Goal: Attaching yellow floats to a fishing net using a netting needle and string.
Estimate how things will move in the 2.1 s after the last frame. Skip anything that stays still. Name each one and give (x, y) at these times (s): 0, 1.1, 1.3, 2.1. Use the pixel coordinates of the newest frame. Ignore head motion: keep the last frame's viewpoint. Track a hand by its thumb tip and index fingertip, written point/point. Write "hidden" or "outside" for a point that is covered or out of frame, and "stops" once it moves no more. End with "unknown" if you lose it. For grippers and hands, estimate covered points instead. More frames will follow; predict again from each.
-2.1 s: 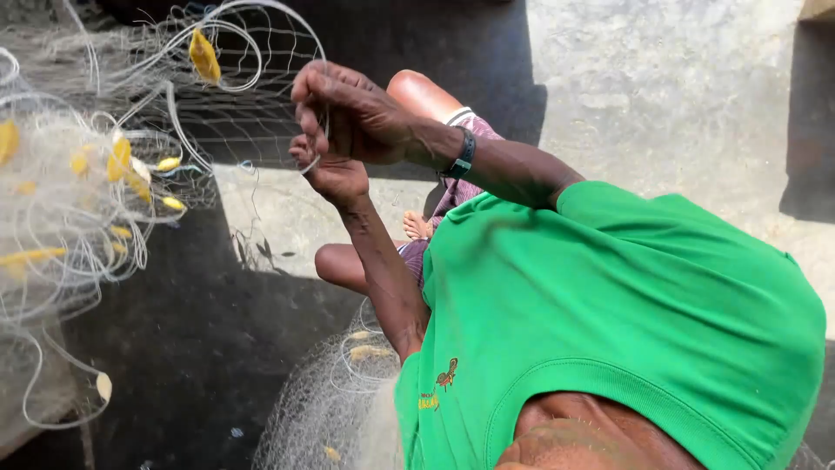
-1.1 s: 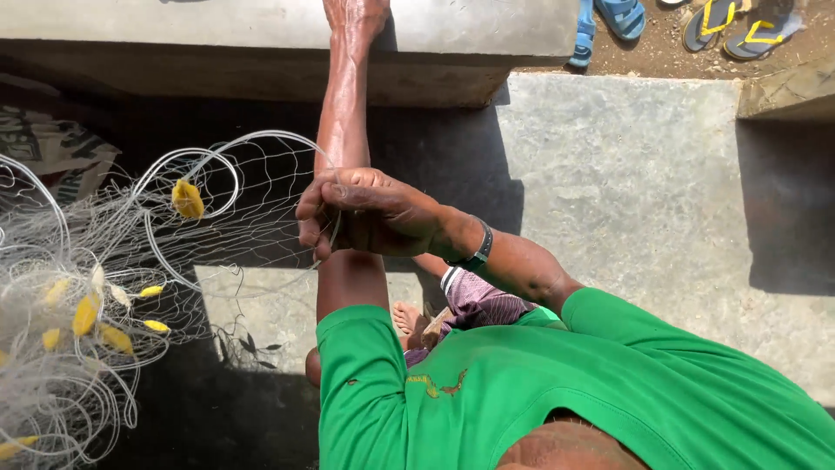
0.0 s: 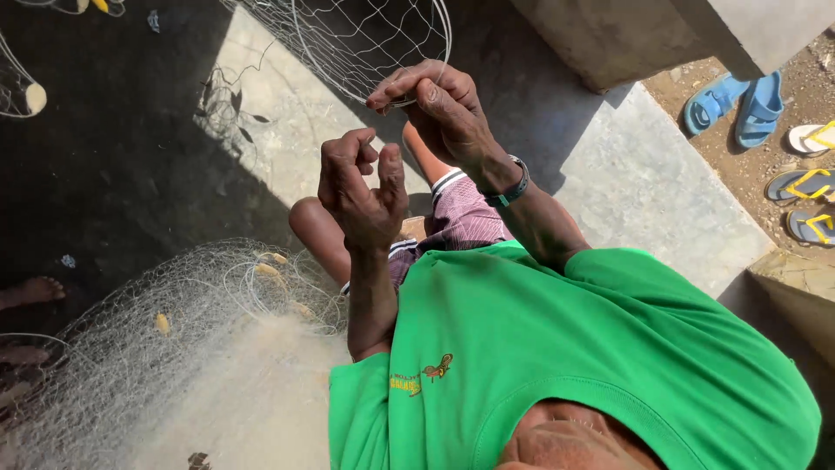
fishing net with white line: (365, 39) (345, 185) (333, 191) (327, 172)
left hand: (384, 151)/(366, 136) (335, 239)/(334, 227) (327, 248)/(342, 241) (346, 241)/(355, 250)
right hand: (424, 91)/(395, 95) (379, 224)/(354, 217) (371, 238)/(350, 220) (366, 204)/(356, 185)

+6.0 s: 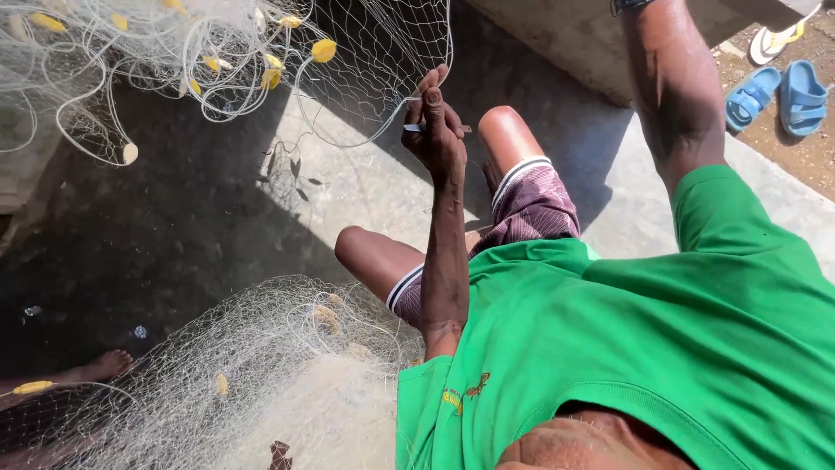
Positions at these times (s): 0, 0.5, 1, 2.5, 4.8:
fishing net with white line: (235, 59) (260, 78) hidden (177, 121) (187, 135)
small metal blade tool: (434, 128) (419, 137) (398, 163) (294, 248) (357, 208)
yellow float: (324, 50) (324, 50) hidden (395, 58) (345, 171)
left hand: (432, 91)/(436, 75) (407, 105)/(413, 90) (366, 136)/(372, 110) (243, 251)/(243, 238) (332, 185)/(327, 172)

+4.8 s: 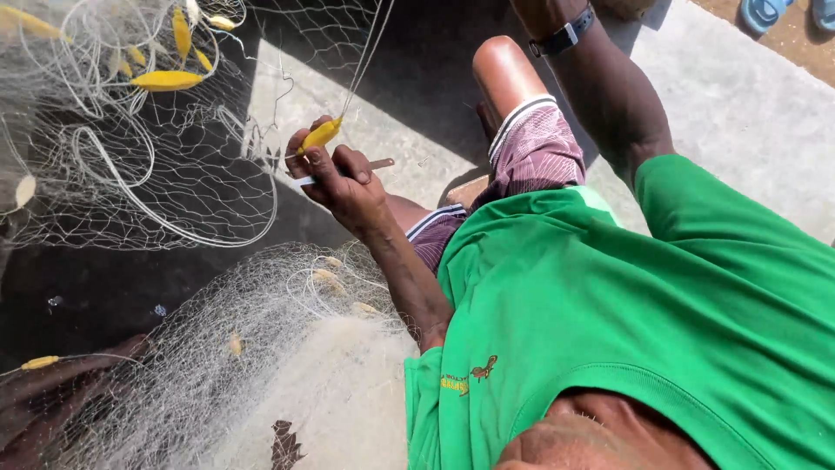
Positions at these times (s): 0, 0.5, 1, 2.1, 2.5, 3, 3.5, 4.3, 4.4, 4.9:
fishing net with white line: (137, 111) (120, 113) (116, 88) (138, 26) outside outside outside (173, 0) (170, 6) (169, 11)
small metal blade tool: (342, 172) (357, 164) (326, 188) (291, 187) (327, 146) (390, 71) (379, 73) (359, 74) (368, 69) (372, 69)
yellow float: (320, 134) (335, 122) (305, 145) outside stops
left hand: (310, 150)/(303, 135) (328, 137)/(322, 121) (295, 166)/(296, 153) (288, 166)/(294, 152) (430, 169)/(438, 159) (383, 86)/(386, 78) (369, 82)/(375, 74) (401, 76)/(373, 66) (404, 70)/(373, 70) (361, 73)/(371, 87)

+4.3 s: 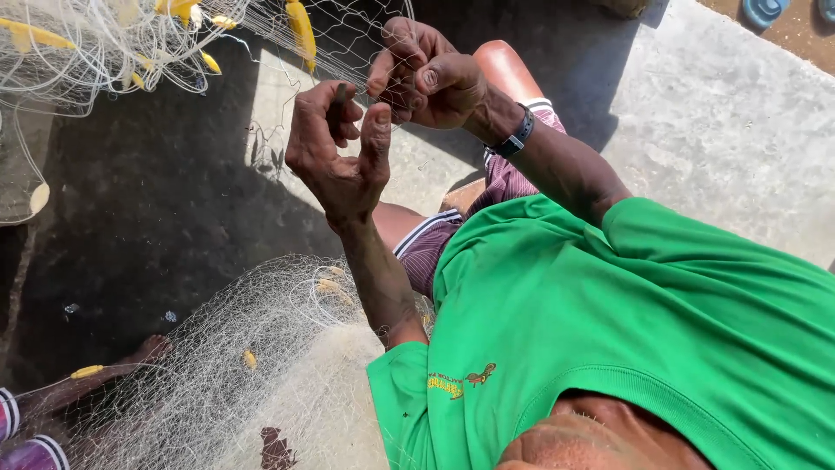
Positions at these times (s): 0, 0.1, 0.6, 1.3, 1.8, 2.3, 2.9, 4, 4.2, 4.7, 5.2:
fishing net with white line: (157, 42) (155, 46) (151, 54) (168, 49) (135, 40) (137, 54) (149, 68) (123, 37) (117, 46) (117, 113) (105, 158)
small metal blade tool: (338, 104) (347, 99) (353, 98) (337, 109) (324, 118) (347, 98) hidden (321, 127) (332, 158) (335, 165) (350, 165)
yellow float: (301, 34) (301, 34) (301, 34) (301, 34) (301, 34) (301, 34) (301, 34) (251, 27) (245, 123) (251, 153) (267, 155)
left hand: (379, 105)/(352, 95) (381, 100)/(353, 99) (340, 103)/(353, 113) (358, 110)/(364, 129) (317, 133)/(328, 116) (388, 96)/(340, 103) (338, 104)/(358, 119) (290, 105)/(292, 72) (307, 146)/(303, 142) (314, 160)/(311, 158) (332, 160)/(331, 157)
right hand: (417, 86)/(417, 61) (412, 87)/(413, 62) (403, 102)/(409, 75) (402, 94)/(408, 67) (421, 79)/(427, 56) (413, 106)/(420, 80) (424, 100)/(426, 73) (430, 30)/(434, 18) (434, 13)/outside outside (357, 30)/(315, 42)

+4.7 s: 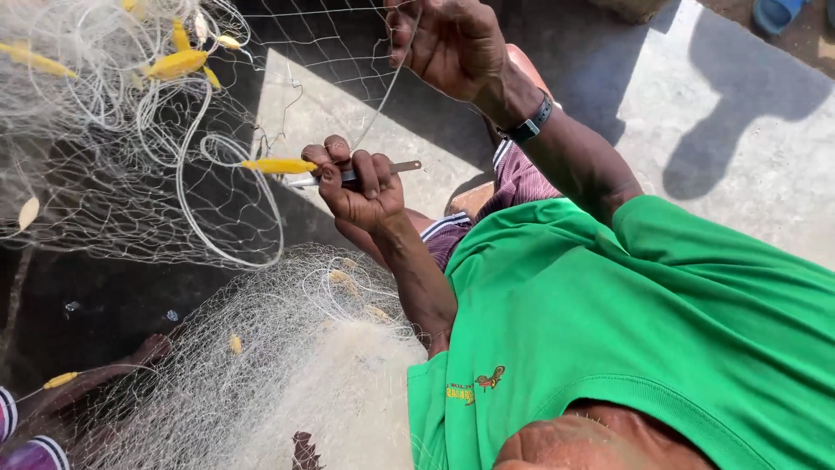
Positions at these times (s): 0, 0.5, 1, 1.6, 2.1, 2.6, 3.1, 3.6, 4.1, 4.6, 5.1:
fishing net with white line: (144, 124) (131, 168) (158, 174) (176, 131) (193, 98) (206, 103) (211, 108) (209, 118) (210, 121) (204, 76) (200, 82)
small metal blade tool: (352, 174) (367, 174) (373, 174) (396, 153) (409, 148) (405, 133) (400, 112) (398, 112) hidden hidden hidden
yellow float: (279, 166) (292, 169) (305, 169) (336, 128) (367, 107) (390, 74) (390, 85) (383, 92) (374, 90) (378, 75) (366, 117)
left hand: (332, 169)/(330, 167) (349, 169)/(348, 166) (361, 165)/(343, 149) (386, 140)/(377, 124) (403, 132)/(413, 121) (385, 147)/(396, 148) (392, 126)/(406, 133) (397, 122)/(414, 139) (393, 118)/(417, 150) (357, 131)/(391, 142) (365, 119)/(355, 116)
right hand: (432, 11)/outside (379, 44)/(337, 53) (355, 101)/(348, 104) (411, 46)/(402, 56) (401, 85)/(428, 65) (410, 97)/(434, 77) (419, 107)/(435, 88) (413, 107)/(432, 89) (406, 106)/(428, 89) (435, 55)/(441, 68) (424, 55)/(443, 50)

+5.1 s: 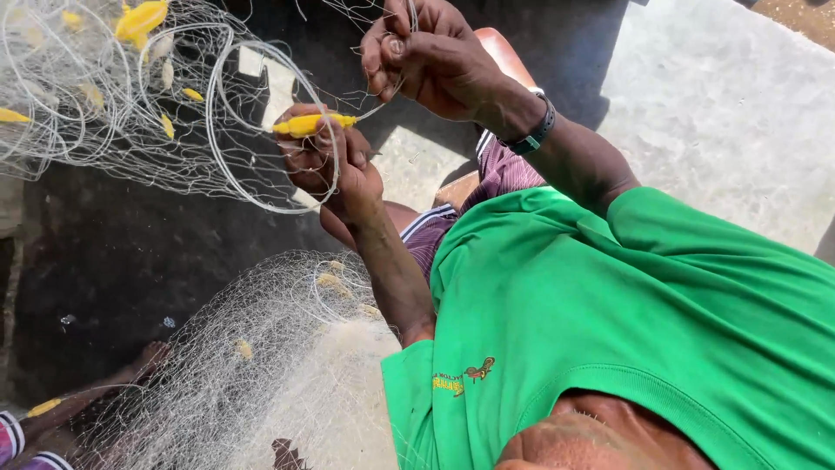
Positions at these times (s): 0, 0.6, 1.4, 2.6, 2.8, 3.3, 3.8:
fishing net with white line: (144, 91) (145, 108) (154, 134) (158, 149) (158, 150) (165, 128) (165, 114)
small metal blade tool: hidden hidden (346, 125) (354, 119) (357, 121) (385, 142) (351, 123)
yellow float: (313, 125) (321, 124) (321, 107) (322, 101) (322, 106) (324, 92) (312, 109)
left hand: (328, 119)/(319, 116) (329, 125)/(324, 116) (388, 117)/(343, 128) (340, 129)/(362, 137) (342, 131)/(365, 144) (369, 144)/(375, 169) (345, 137)/(351, 133)
right hand: (384, 48)/(404, 42) (383, 84)/(401, 61) (386, 83)/(394, 84) (381, 129)/(385, 94) (381, 127)/(385, 95) (390, 103)/(394, 75) (388, 80)/(401, 69)

